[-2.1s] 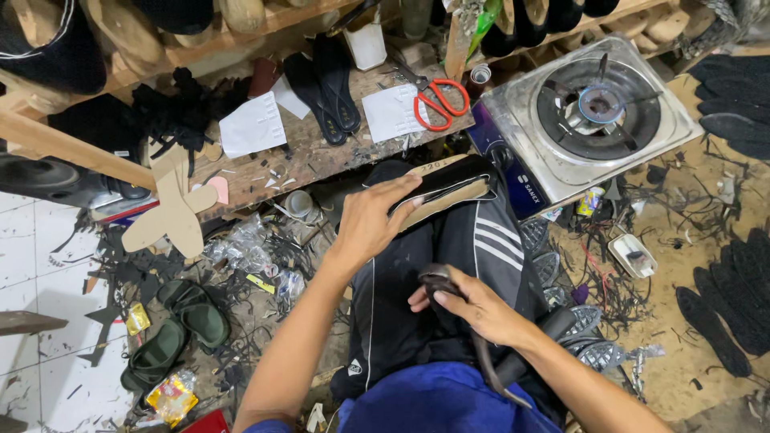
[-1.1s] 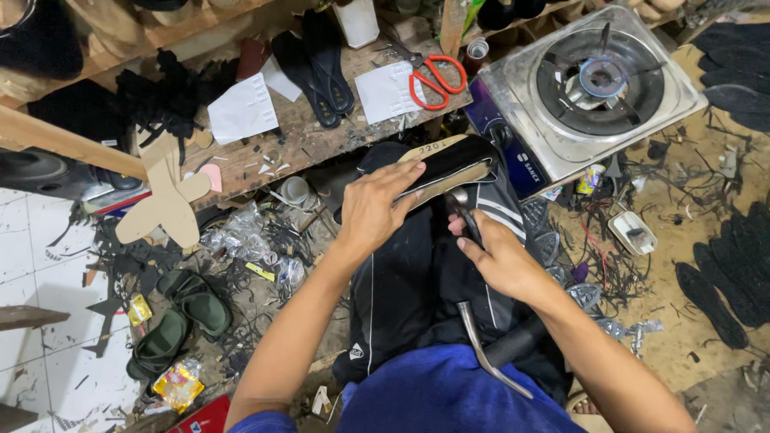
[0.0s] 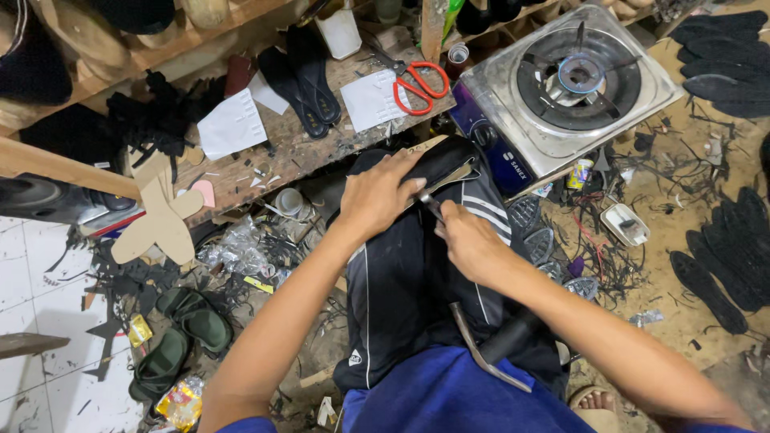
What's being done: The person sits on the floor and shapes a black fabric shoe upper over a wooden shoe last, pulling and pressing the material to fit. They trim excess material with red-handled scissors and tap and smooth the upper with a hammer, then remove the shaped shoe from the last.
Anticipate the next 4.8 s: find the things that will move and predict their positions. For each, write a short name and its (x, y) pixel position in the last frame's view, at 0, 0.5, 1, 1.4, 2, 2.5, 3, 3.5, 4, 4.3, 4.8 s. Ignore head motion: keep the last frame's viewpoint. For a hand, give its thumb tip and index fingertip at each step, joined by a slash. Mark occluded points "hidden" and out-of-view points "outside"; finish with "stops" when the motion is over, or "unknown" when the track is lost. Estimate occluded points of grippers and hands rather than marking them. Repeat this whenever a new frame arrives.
wooden shoe last with black fabric upper: (431, 166) (433, 164) (432, 163) (427, 173) (424, 180) (429, 177) (430, 177) (431, 176) (432, 172) (427, 186) (440, 213)
dark metal pincers: (434, 208) (457, 190) (457, 221) (421, 234) (401, 240) (409, 235) (416, 229) (418, 308) (438, 331) stops
left hand: (423, 183)/(418, 150) (435, 176)/(433, 142) (433, 181)/(429, 137) (391, 236)/(393, 190) (385, 239)/(395, 191) (395, 214)/(395, 181) (400, 212)/(399, 176) (413, 205)/(404, 165) (428, 188)/(423, 142) (438, 181)/(436, 133) (434, 186)/(424, 144)
right hand: (450, 234)/(449, 221) (478, 216)/(475, 197) (455, 246)/(455, 244) (417, 263)/(415, 257) (425, 257)/(423, 246) (432, 251)/(432, 243) (441, 257)/(437, 243) (439, 334)/(436, 315) (438, 308)/(434, 288) (439, 275)/(435, 259) (451, 200)/(455, 170)

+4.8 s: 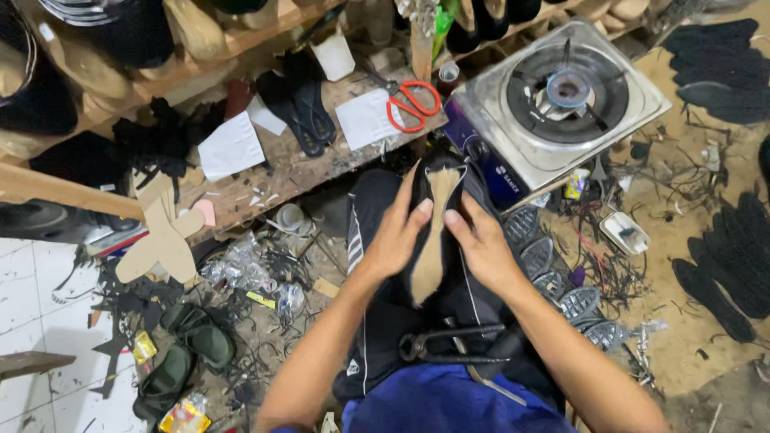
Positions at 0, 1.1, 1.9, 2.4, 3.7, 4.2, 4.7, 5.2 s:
wooden shoe last with black fabric upper: (436, 226) (427, 256) (406, 237) (424, 254) (636, 53) (611, 90) (439, 222) (444, 227)
dark metal pincers: (440, 345) (440, 345) (440, 345) (440, 345) (440, 345) (440, 345) (440, 345) (425, 346)
left hand: (429, 200)/(418, 160) (428, 296)/(393, 205) (366, 232)/(373, 211) (355, 154)/(395, 174) (407, 225)/(416, 214) (402, 220)/(411, 211) (435, 193)/(415, 152) (468, 220)/(436, 159)
right hand: (446, 213)/(449, 183) (444, 265)/(438, 207) (444, 255)/(416, 215) (439, 291)/(431, 247) (614, 117)/(690, 35) (591, 109)/(598, 104) (475, 250)/(440, 244) (430, 359)/(432, 337)

